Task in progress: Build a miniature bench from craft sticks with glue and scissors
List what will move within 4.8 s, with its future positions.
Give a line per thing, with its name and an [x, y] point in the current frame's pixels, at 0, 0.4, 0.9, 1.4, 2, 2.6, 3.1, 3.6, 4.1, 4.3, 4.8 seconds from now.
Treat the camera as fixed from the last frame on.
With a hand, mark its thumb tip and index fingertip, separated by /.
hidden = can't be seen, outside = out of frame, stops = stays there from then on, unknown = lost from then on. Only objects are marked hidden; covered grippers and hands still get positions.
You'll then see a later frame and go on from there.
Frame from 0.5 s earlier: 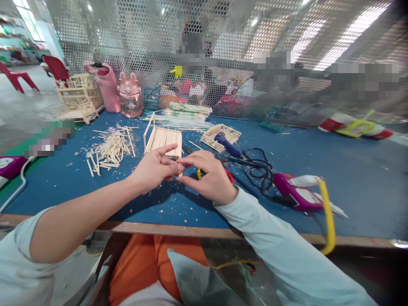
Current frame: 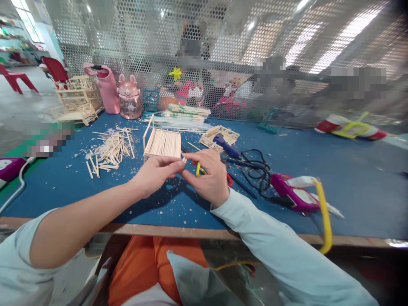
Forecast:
short wooden stick: [183, 162] [183, 162] [182, 159] [183, 156] [183, 154] [177, 155] [177, 161] stops
left hand: [187, 164]/[188, 165] [182, 164]/[184, 165] [183, 162]/[184, 164] [181, 160]/[182, 162] [182, 159]/[182, 156] [182, 159]/[184, 155] [183, 165]/[179, 171] [181, 161]/[177, 164] [185, 160]/[181, 159] stops
right hand: [181, 167]/[181, 158] [182, 167]/[179, 155] [183, 157]/[183, 161] [187, 151]/[187, 155] [187, 151]/[188, 156] [182, 153]/[179, 158] [171, 175]/[171, 155] [170, 170]/[170, 158] [174, 168]/[172, 153] [173, 167]/[170, 156] [171, 168]/[176, 145]

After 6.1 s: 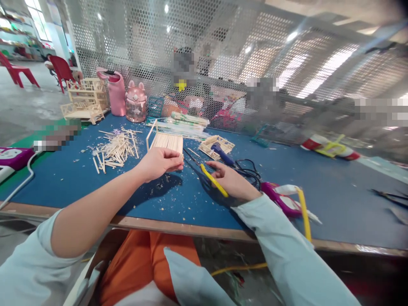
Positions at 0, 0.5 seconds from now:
left hand: [183, 161]/[184, 161] [179, 174]/[178, 178]

